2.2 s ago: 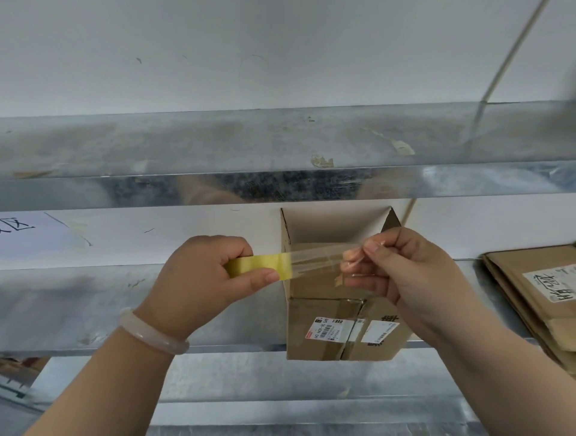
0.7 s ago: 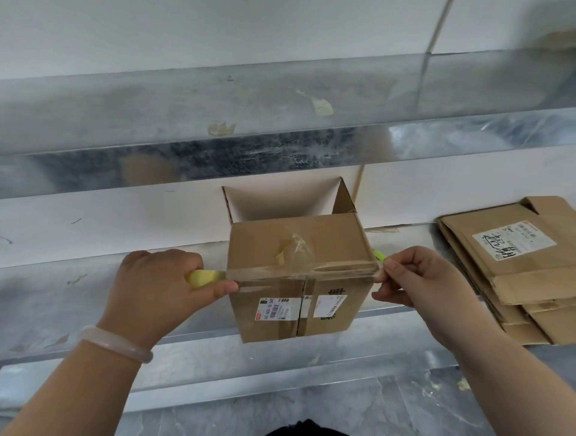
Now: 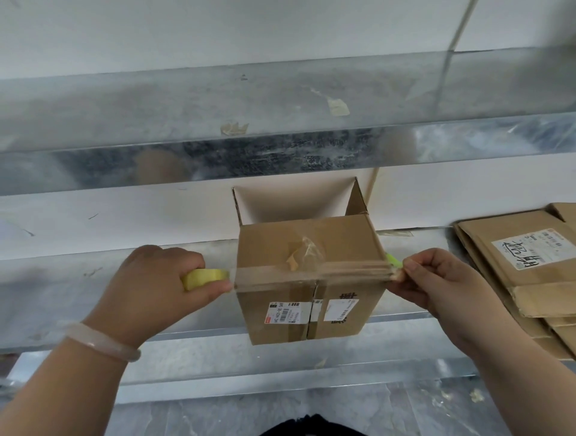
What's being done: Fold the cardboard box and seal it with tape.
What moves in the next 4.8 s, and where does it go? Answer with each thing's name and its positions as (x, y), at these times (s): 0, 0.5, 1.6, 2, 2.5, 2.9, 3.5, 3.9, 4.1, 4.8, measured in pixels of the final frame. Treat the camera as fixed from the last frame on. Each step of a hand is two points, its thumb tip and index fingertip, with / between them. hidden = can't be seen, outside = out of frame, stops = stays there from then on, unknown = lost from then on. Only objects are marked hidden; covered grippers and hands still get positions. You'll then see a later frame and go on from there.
yellow tape roll: (203, 279) (215, 279) (216, 281) (214, 282) (194, 286) (199, 288) (210, 296) (217, 303) (214, 304) (196, 309)
green utility knife: (394, 261) (394, 261) (394, 261) (394, 261) (394, 261) (394, 261) (394, 261) (400, 270) (398, 267) (222, 314)
left hand: (232, 284)/(191, 294) (244, 286)/(197, 291) (244, 287)/(207, 292) (242, 287)/(208, 292) (218, 298)/(227, 269) (225, 302)/(222, 275) (227, 291)/(235, 289) (227, 295)/(233, 286) (220, 298)/(231, 285) (215, 296)/(211, 298)
right hand: (404, 264)/(402, 270) (411, 265)/(410, 272) (349, 274)/(338, 253) (302, 286)/(300, 238) (273, 289)/(269, 257) (273, 289)/(270, 255) (322, 270)/(312, 231) (414, 286)/(415, 277) (413, 284)/(413, 281) (242, 365)/(221, 314)

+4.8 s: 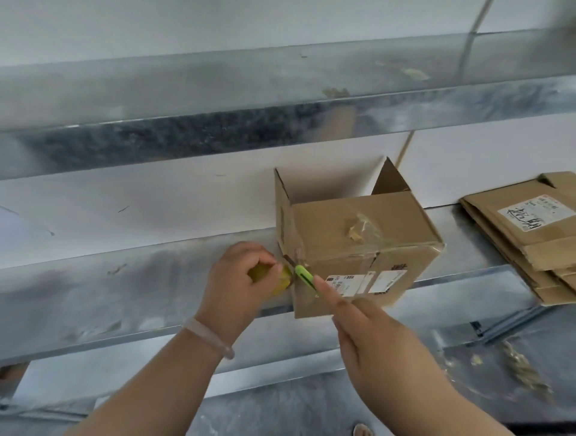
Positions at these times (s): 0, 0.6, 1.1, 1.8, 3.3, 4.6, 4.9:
brown cardboard box: (353, 243) (353, 243) (353, 243) (378, 232) (392, 232) (430, 248) (438, 250)
yellow tape roll: (272, 277) (240, 263) (218, 277) (226, 281) stops
green utility knife: (305, 276) (291, 296) (467, 252) hidden (450, 251) stops
left hand: (282, 267)/(280, 269) (248, 256)/(245, 257) (233, 290)/(235, 290) (353, 230)/(309, 218) (359, 236)/(321, 218) (397, 255)/(368, 190) (367, 279)/(327, 241)
right hand: (332, 319)/(326, 266) (316, 328)/(295, 279) (477, 277)/(473, 262) (450, 219)/(433, 203) (443, 239)/(441, 221) (466, 279)/(434, 286) (467, 282)/(472, 231)

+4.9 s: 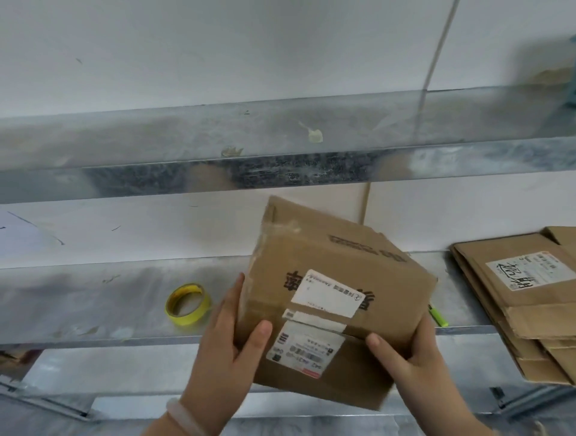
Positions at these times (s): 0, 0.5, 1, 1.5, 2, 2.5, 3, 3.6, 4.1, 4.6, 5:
brown cardboard box: (333, 301) (311, 256) (281, 263) (278, 268) stops
yellow tape roll: (188, 305) (188, 305) (188, 305) (189, 305) (149, 256) (148, 266) (143, 258) (131, 283) (138, 289) (150, 289) (181, 285)
left hand: (267, 320)/(249, 278) (263, 319)/(244, 298) (219, 331)/(222, 301) (187, 326)/(186, 318) (138, 280)/(145, 273) (149, 260)/(165, 259) (163, 255)/(159, 269) (132, 293)/(124, 295) (150, 288)/(129, 299) (166, 291)/(138, 298) (204, 286)/(168, 295)
right hand: (364, 338)/(398, 285) (304, 303)/(292, 242) (276, 318)/(255, 270) (238, 306)/(252, 268) (167, 271)/(179, 236) (200, 252)/(196, 254) (180, 258)/(201, 237) (225, 256)/(218, 266) (278, 269)/(272, 272) (332, 274)/(325, 285) (349, 273)/(343, 280)

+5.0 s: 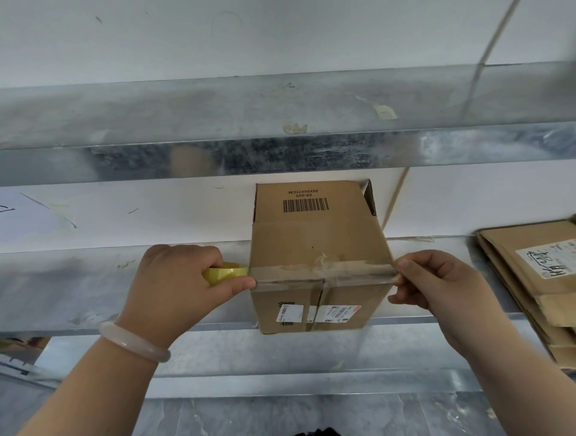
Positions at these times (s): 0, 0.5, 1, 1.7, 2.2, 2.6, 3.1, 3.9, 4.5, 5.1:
yellow tape roll: (225, 274) (233, 276) (227, 282) (233, 274) (230, 274) (228, 272) (212, 277) (207, 282) (234, 291) (224, 292)
green utility knife: (451, 284) (451, 284) (451, 284) (451, 284) (451, 284) (451, 284) (451, 284) (451, 284) (443, 276) (424, 266)
left hand: (253, 276)/(211, 285) (261, 274)/(216, 287) (250, 286)/(205, 297) (257, 280)/(215, 289) (251, 278)/(214, 289) (250, 278)/(215, 285) (231, 289)/(235, 268) (226, 287)/(233, 276) (238, 283)/(237, 288) (232, 291)/(234, 287)
right hand: (400, 262)/(395, 270) (405, 259)/(399, 263) (409, 258)/(405, 262) (391, 270)/(378, 268) (358, 272)/(349, 253) (350, 264)/(343, 248) (280, 285)/(269, 259) (281, 289)/(268, 259) (449, 291)/(464, 279) (426, 293)/(421, 289)

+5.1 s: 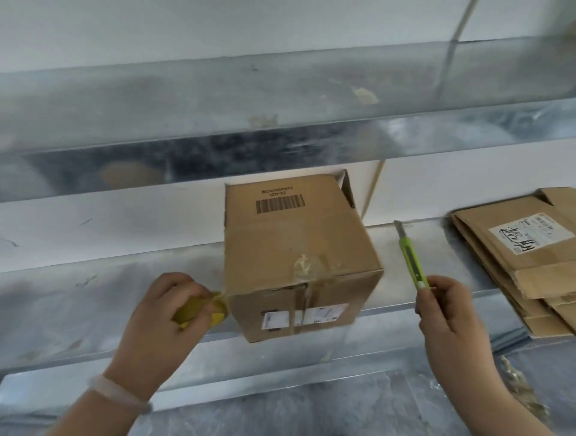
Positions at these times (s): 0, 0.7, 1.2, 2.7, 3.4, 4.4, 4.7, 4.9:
brown cardboard box: (297, 256) (297, 256) (297, 256) (343, 251) (340, 258) (349, 268) (372, 286) (403, 292)
yellow tape roll: (201, 311) (205, 308) (198, 310) (202, 299) stops
green utility knife: (412, 259) (194, 317) (230, 310) (460, 282) stops
left hand: (210, 306)/(212, 302) (210, 300)/(212, 300) (203, 293)/(200, 298) (304, 271)/(266, 238) (275, 283)/(264, 243) (328, 298)/(316, 251) (324, 296)/(302, 241) (316, 294)/(298, 238)
right hand: (417, 287)/(412, 284) (233, 358)/(216, 304) (270, 352)/(248, 299) (371, 247)/(397, 219) (408, 255)/(397, 225) (404, 318)/(398, 300) (427, 333)/(427, 292) (439, 321)/(458, 282)

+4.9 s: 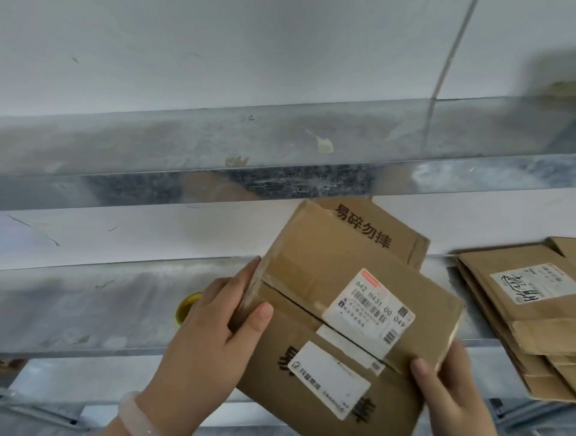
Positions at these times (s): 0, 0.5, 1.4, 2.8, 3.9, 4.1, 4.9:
brown cardboard box: (342, 315) (310, 318) (323, 312) (309, 324) (308, 325) (308, 326) (320, 321)
left hand: (265, 307)/(261, 258) (248, 301)/(250, 279) (268, 300)/(267, 280) (269, 283)/(262, 261) (278, 334)/(266, 303) (286, 369)/(250, 311) (241, 311)/(246, 276)
right hand: (396, 355)/(420, 318) (368, 281)/(368, 251) (375, 275)/(370, 257) (335, 277)/(343, 265) (342, 320)/(349, 287) (336, 338)/(369, 285) (404, 297)/(406, 275)

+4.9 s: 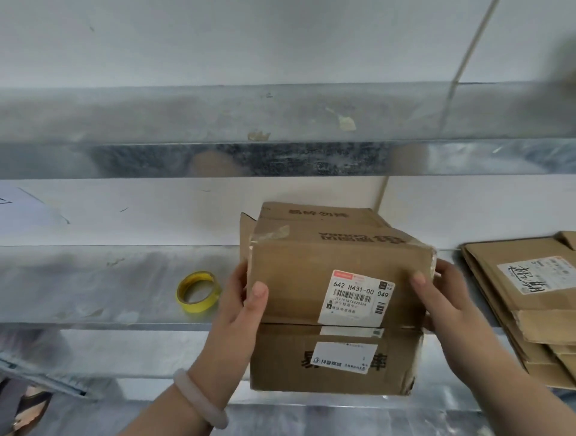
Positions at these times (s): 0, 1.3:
brown cardboard box: (335, 297) (311, 307)
left hand: (260, 283)/(261, 253) (237, 300)/(255, 295)
right hand: (418, 277)/(419, 258) (379, 312)/(374, 304)

